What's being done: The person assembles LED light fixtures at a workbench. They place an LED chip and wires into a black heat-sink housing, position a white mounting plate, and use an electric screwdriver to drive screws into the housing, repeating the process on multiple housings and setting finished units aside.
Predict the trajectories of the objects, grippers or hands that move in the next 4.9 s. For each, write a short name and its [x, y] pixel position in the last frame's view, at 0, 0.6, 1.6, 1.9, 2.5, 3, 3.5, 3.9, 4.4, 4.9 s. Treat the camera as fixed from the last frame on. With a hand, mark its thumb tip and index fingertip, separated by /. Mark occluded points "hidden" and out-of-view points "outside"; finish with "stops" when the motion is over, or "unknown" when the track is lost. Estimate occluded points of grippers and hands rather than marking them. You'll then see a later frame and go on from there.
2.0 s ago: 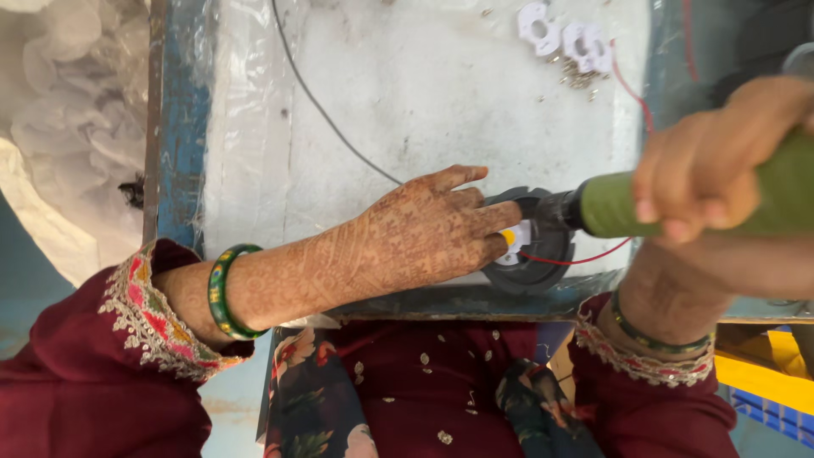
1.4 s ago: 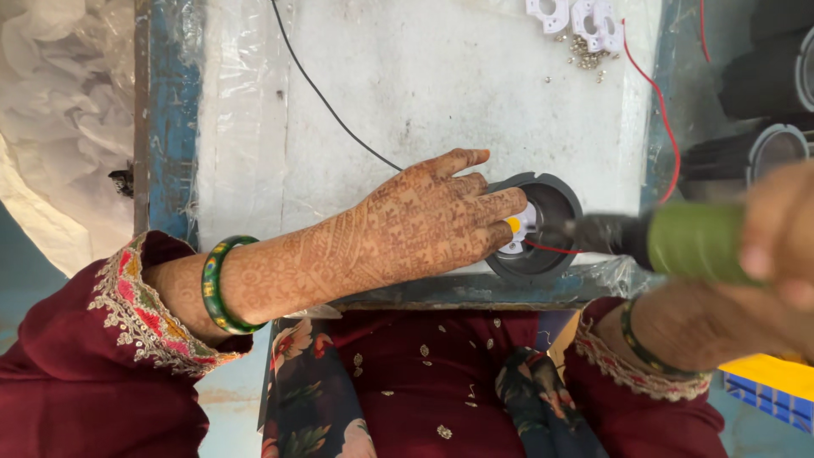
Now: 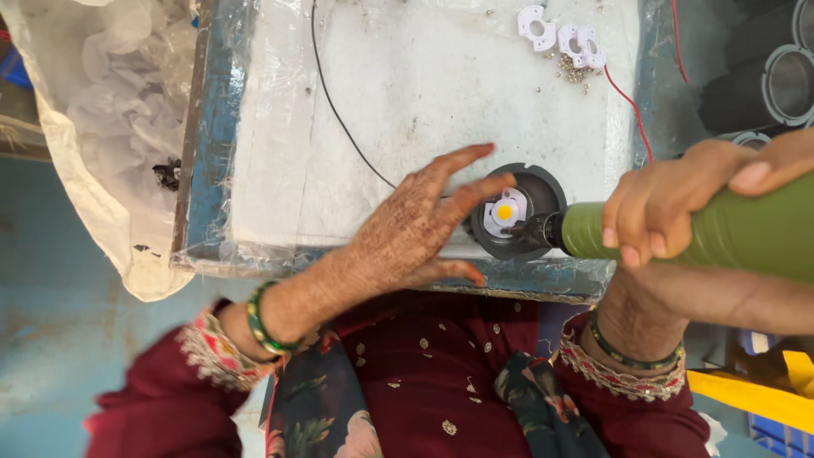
green electric screwdriver: [693, 232] [669, 211] [742, 141] outside hidden hidden hidden hidden hidden hidden
black housing with LED and wires: [518, 211] [518, 208] [499, 188] [499, 188] [499, 188] [499, 188] [517, 193] [547, 187] [547, 191] [549, 194]
left hand: [481, 281]/[512, 189] [494, 260]/[509, 158] [473, 245]/[468, 156] [441, 247]/[431, 185] [542, 193]/[564, 140] [690, 149]/[706, 137] [677, 163]/[688, 144] [522, 174]/[516, 151] [511, 180]/[518, 153] [496, 219]/[515, 197]
right hand: [749, 218]/[698, 213] [748, 201]/[666, 223] outside/[739, 107] outside [670, 198]/[675, 177] [578, 227]/[574, 212] [476, 212]/[525, 149] [520, 215]/[590, 151] [520, 217]/[588, 155] [519, 219]/[592, 159]

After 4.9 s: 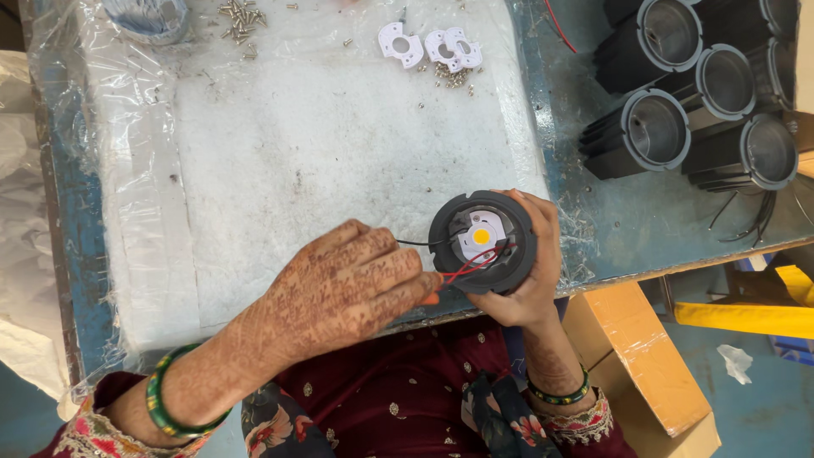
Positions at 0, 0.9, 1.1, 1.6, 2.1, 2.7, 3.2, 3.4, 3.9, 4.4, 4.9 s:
black housing with LED and wires: [482, 242] [498, 240] [505, 243] [493, 239] [507, 235] [496, 247] [499, 244] [499, 244] [518, 210] [504, 237] [499, 233]
left hand: [423, 303]/[434, 276] [472, 287]/[482, 262] [475, 268]/[488, 237] [475, 321]/[484, 293] [483, 288]/[501, 277] [457, 248]/[474, 238] [472, 287]/[476, 276] [472, 279]/[473, 268] [498, 294]/[510, 273] [470, 296]/[486, 286] [484, 305]/[494, 292]
right hand: [459, 276]/[512, 194] [468, 276]/[516, 195] [469, 276]/[519, 197] [472, 274]/[520, 198] [467, 279]/[522, 197] [464, 282]/[525, 199] [469, 276]/[523, 198] [473, 276]/[525, 198] [477, 282]/[529, 200] [472, 272]/[521, 196] [469, 280]/[522, 197]

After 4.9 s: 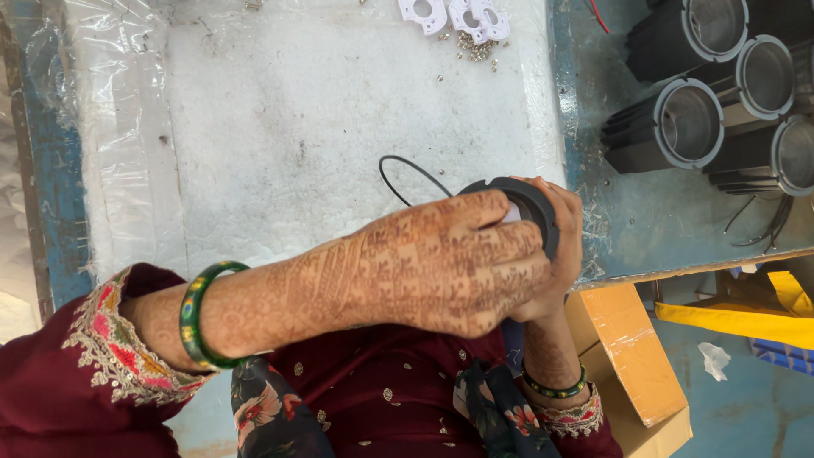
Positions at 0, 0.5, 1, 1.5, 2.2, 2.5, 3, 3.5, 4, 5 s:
black housing with LED and wires: [511, 219] [508, 219] [508, 220] [519, 235] [498, 227] [501, 209] [504, 215] [500, 221] [500, 227] [497, 209]
left hand: [494, 293]/[506, 279] [497, 304]/[509, 293] [503, 317]/[512, 305] [479, 282]/[496, 274] [487, 269]/[506, 246] [479, 224]/[479, 210] [472, 224]/[475, 210] [471, 237]/[473, 220] [473, 299]/[530, 209] [485, 258]/[498, 150]
right hand: [476, 265]/[540, 182] [484, 267]/[544, 184] [485, 265]/[547, 181] [480, 267]/[542, 187] [467, 261]/[528, 174] [479, 251]/[512, 165] [542, 251]/[569, 197] [527, 250]/[545, 226] [547, 238]/[553, 227] [516, 284]/[501, 256]

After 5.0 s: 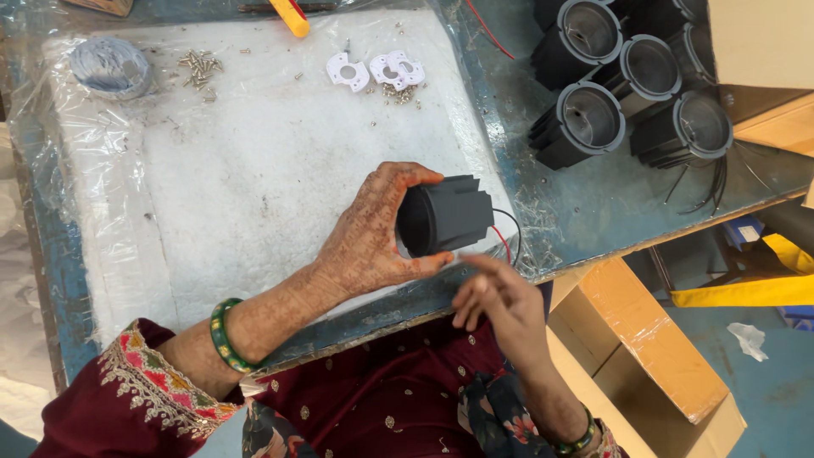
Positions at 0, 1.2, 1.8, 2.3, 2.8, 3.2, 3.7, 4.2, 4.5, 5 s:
black housing with LED and wires: [444, 216] [463, 249] [444, 229] [453, 245] [445, 245] [455, 249] [446, 234] [452, 226] [444, 218] [445, 208]
left hand: [446, 260]/[431, 168] [470, 299]/[467, 202] [469, 279]/[452, 177] [440, 265]/[442, 243] [433, 246]/[428, 233] [428, 236]/[438, 225] [417, 223]/[411, 190] [423, 220]/[413, 185] [417, 212]/[407, 180] [453, 281]/[458, 197]
right hand: [488, 283]/[473, 262] [527, 193]/[534, 187] [521, 201]/[508, 183] [507, 204]/[502, 203] [525, 211]/[507, 210] [526, 277]/[535, 244] [425, 284]/[438, 216] [443, 279]/[464, 199] [442, 262]/[449, 190] [449, 256]/[460, 189]

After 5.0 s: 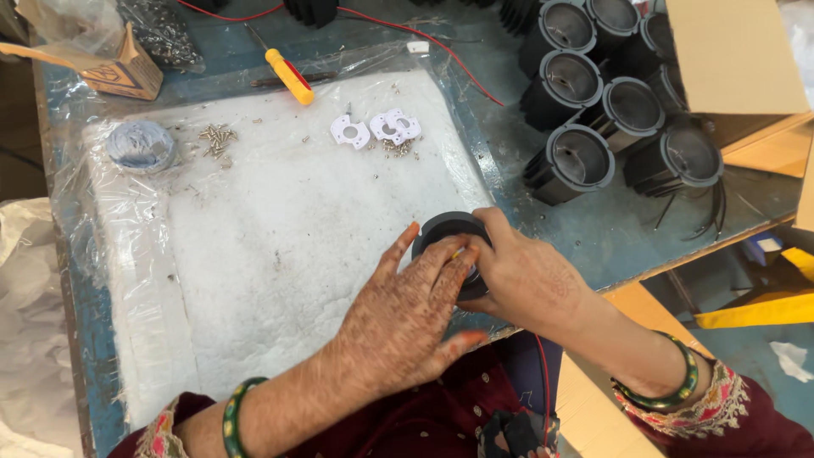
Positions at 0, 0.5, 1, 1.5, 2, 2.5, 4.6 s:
black housing with LED and wires: [453, 254] [449, 241] [449, 238] [430, 68] outside stops
left hand: [465, 328]/[464, 247] [452, 312]/[458, 233] [453, 305]/[462, 245] [424, 325]/[422, 267] [418, 317]/[424, 272] [421, 320]/[426, 277] [389, 318]/[386, 298]
right hand: [460, 302]/[466, 236] [445, 294]/[471, 227] [453, 286]/[461, 208] [450, 115]/[440, 34] outside [406, 21]/outside outside

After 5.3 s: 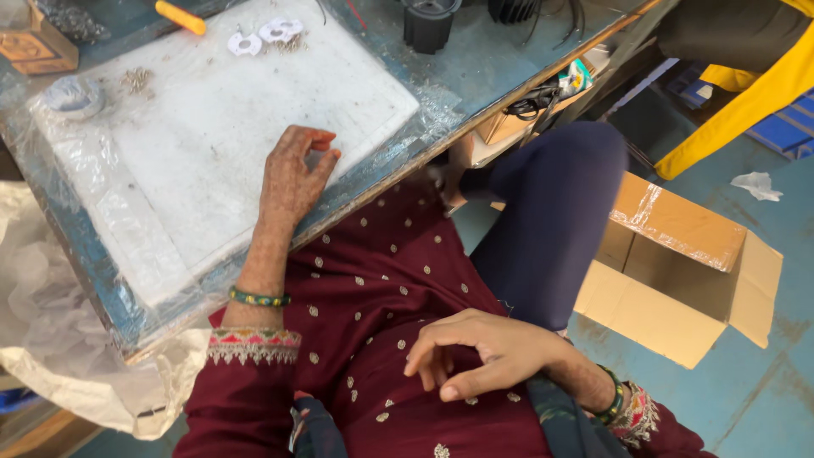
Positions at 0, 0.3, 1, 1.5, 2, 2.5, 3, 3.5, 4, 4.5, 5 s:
empty black housing: outside outside outside outside outside [318, 40] [323, 90] [346, 51] [392, 32] [363, 110] [370, 115]
left hand: [335, 153]/[330, 140] [340, 168]/[335, 149] [343, 145]/[336, 129] [348, 68]/[350, 59] [343, 63]/[346, 59] [255, 32]/[260, 29] [298, 63]/[303, 54] [265, 25]/[280, 18] [323, 111]/[324, 106] [288, 63]/[285, 57] [290, 71]/[282, 64]
right hand: [446, 397]/[414, 372] [410, 332]/[389, 308] [407, 131]/[394, 97] outside outside [344, 46]/[331, 43] [356, 116]/[333, 52] [363, 61]/outside [413, 13]/outside [394, 104]/[357, 77] [401, 130]/[387, 78]

